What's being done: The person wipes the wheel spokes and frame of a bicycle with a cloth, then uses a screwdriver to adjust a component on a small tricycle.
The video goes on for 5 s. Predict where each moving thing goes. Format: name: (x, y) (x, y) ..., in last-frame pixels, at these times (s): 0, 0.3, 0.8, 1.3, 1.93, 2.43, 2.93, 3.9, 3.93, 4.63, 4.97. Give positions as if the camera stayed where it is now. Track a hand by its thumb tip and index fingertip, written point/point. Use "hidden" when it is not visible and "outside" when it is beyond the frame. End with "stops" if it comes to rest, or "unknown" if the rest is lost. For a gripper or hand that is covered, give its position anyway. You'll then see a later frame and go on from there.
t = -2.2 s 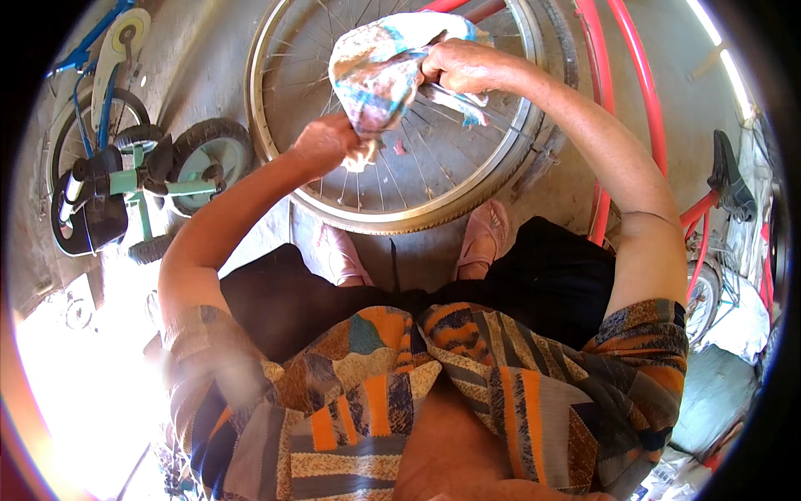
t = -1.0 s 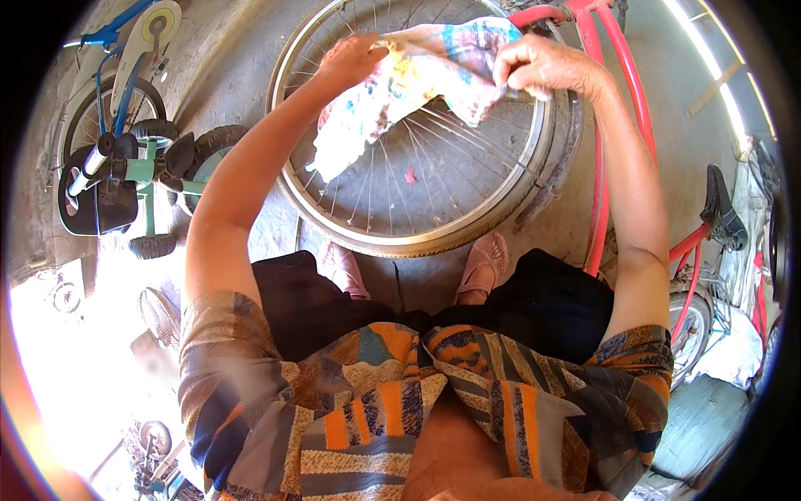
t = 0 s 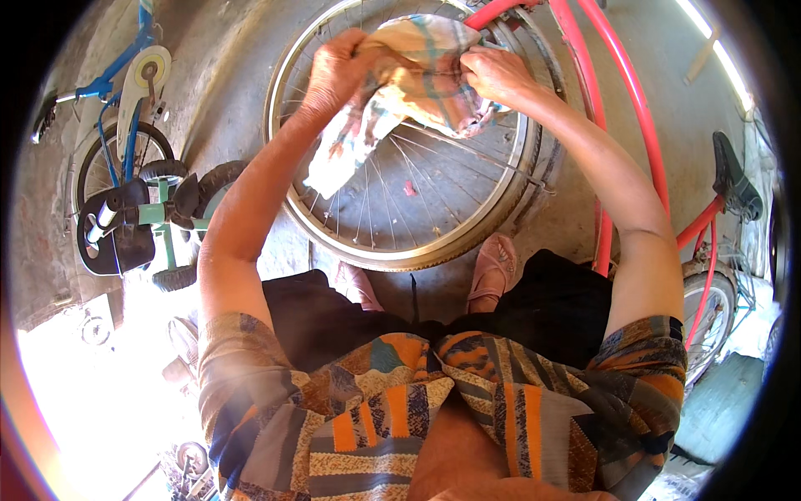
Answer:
plaid cloth rag: (403, 81) (439, 83) (436, 81) (529, 39) hidden hidden hidden (434, 25) (437, 29) (401, 53) (351, 88)
left hand: (380, 57)/(376, 54) (458, 133)/(457, 121) (501, 160)/(500, 146) (425, 68)/(419, 59) (432, 85)/(418, 62) (437, 86)/(420, 58) (450, 85)/(414, 39) (421, 106)/(417, 115) (426, 120)/(418, 128) (384, 100)/(386, 104) (262, 173)/(273, 166)
right hand: (470, 74)/(469, 69) (432, 115)/(429, 97) (459, 58)/(439, 45) unknown

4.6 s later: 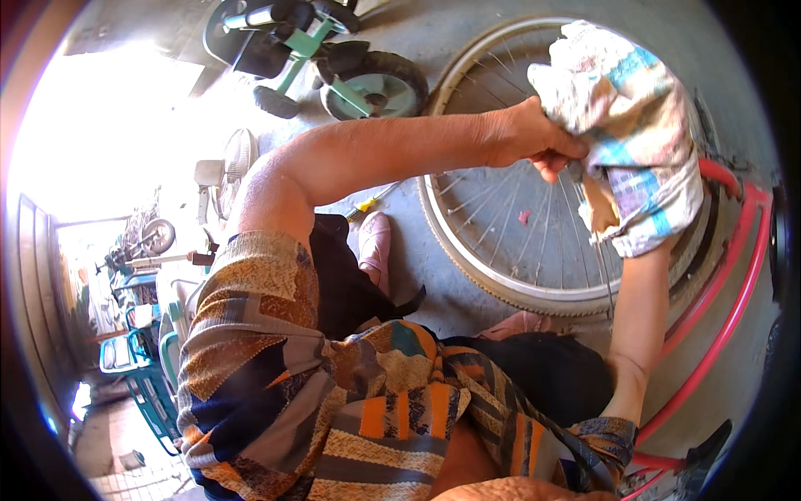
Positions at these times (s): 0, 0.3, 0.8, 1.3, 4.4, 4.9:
plaid cloth rag: (628, 132) (576, 121) (321, 53) (312, 33) hidden hidden
yellow-handled screwdriver: (370, 203) (370, 203) (370, 203) hidden (204, 291) (229, 284)
left hand: (583, 151)/(581, 154) (442, 107)/(453, 107) (213, 53)/(221, 27) (234, 5)/outside (241, 285)/(241, 293) (255, 297)/(256, 291)

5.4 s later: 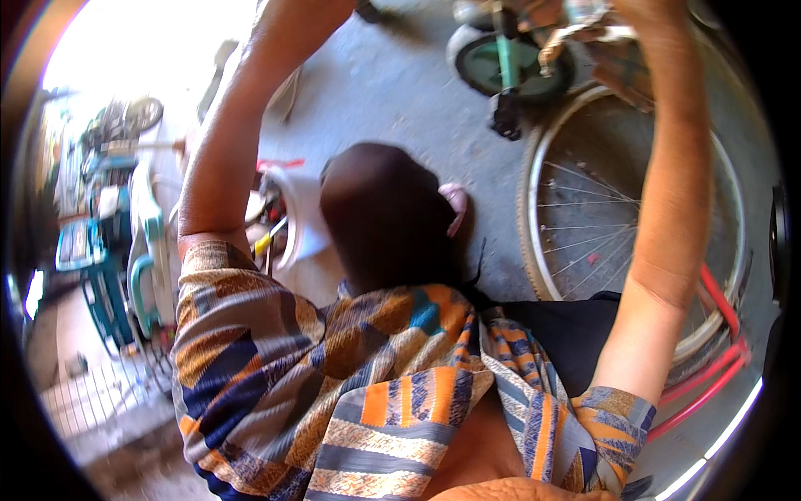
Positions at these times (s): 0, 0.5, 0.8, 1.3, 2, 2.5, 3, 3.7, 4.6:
plaid cloth rag: (588, 38) outside outside outside outside outside outside outside outside
small green tricycle with black seat and basket: (507, 38) outside outside outside outside (461, 5) (453, 19) (445, 29) (435, 5)

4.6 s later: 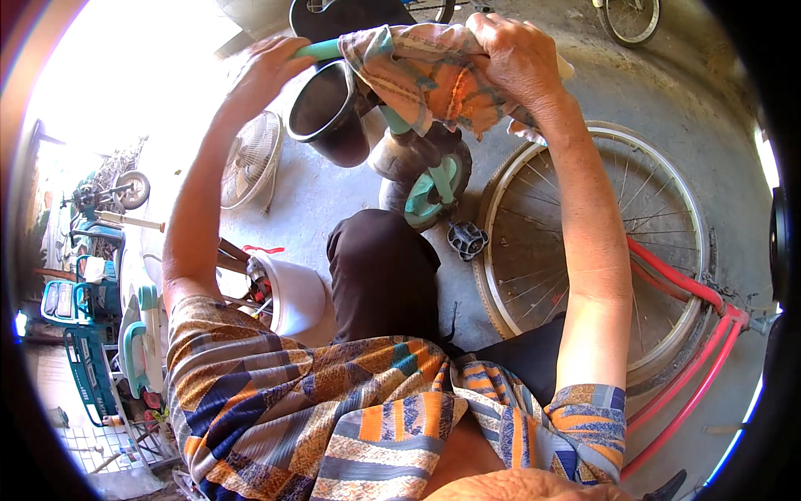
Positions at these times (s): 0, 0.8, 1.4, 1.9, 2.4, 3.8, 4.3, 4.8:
plaid cloth rag: (436, 75) (455, 73) (386, 64) (378, 45) (351, 65) (472, 69) (489, 73) (547, 59)
small green tricycle with black seat and basket: (394, 113) (402, 119) (396, 105) (393, 99) (385, 102) (444, 89) stops
left hand: (310, 62)/(310, 47) (313, 58)/(291, 42) (330, 50)/(297, 20) (320, 50)/(303, 47) (314, 51)/(297, 46) (587, 300)/(639, 247) (572, 274)/(612, 211) (550, 182)/(567, 119)
right hand: (474, 40)/(475, 22) (461, 8)/(458, 5) (328, 20)/(332, 27) (345, 7)/(345, 17) (295, 28)/(310, 35) (539, 46)/(536, 54) (550, 61)/(543, 63) (624, 54)/(598, 34)

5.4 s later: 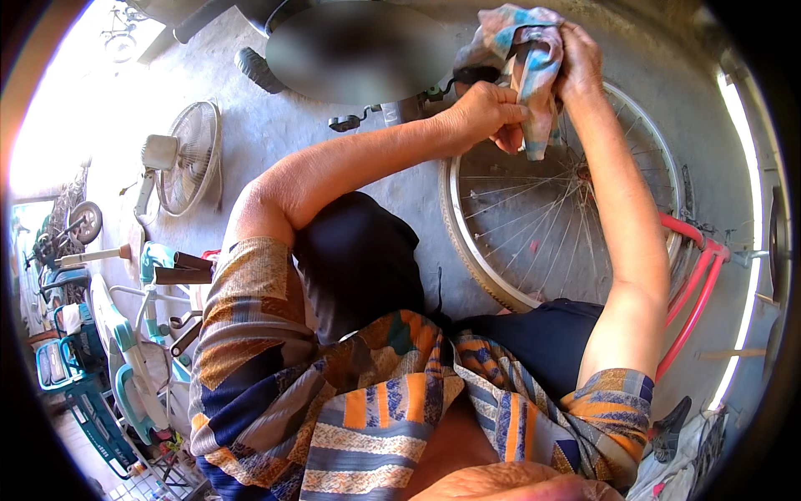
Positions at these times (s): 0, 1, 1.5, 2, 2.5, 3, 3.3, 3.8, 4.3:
plaid cloth rag: (523, 63) (472, 110) (474, 110) (463, 106) (475, 104) (455, 90) (435, 101) (436, 93) (450, 93)
small green tricycle with black seat and basket: (376, 69) (376, 69) (376, 69) (376, 69) (358, 74) (358, 77) (363, 80) (373, 90) (385, 92)
left hand: (530, 109)/(529, 120) (463, 175)/(465, 166) (408, 175)/(416, 177) (352, 138)/(343, 125) (347, 139)/(341, 114) (344, 142)/(346, 135) (345, 149)/(349, 144) (355, 157)/(353, 152) (366, 164)/(362, 161)
right hand: (557, 18)/(547, 14) (468, 81)/(462, 69) (461, 73)/(462, 78) (471, 62)/(476, 66) (523, 85)/(508, 85) (479, 40)/(473, 39) (420, 59)/(414, 53) (435, 68)/(431, 62) (450, 83)/(447, 82)

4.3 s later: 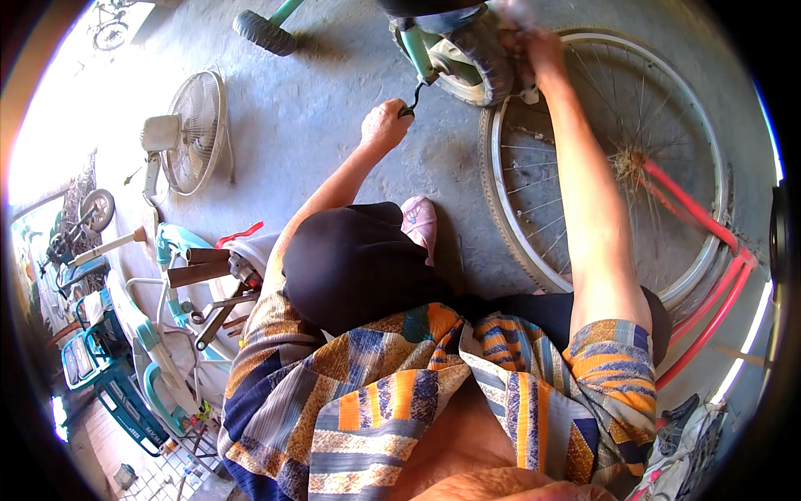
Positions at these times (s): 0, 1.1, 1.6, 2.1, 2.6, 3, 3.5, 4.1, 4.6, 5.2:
plaid cloth rag: (516, 40) (429, 115) (408, 106) (342, 98) (401, 65) (419, 73) (418, 90) (420, 90) (421, 94) (421, 97)
small green tricycle with black seat and basket: (438, 31) (439, 23) (444, 18) (437, 6) (449, 2) (449, 2) (449, 2) (446, 8) stops
left hand: (410, 119)/(404, 114) (396, 94)/(426, 99) (356, 82)/(376, 82) (260, 64)/(271, 64) outside outside outside (397, 11)/(398, 2) (373, 26)/(382, 36) (387, 28)/(389, 29)
right hand: (516, 28)/(512, 26) (405, 122)/(406, 109) (388, 141)/(385, 126) (367, 113)/(382, 102) (407, 110)/(409, 84) (512, 158)/(509, 153) (520, 64)/(517, 49) (483, 54)/(485, 19) stops

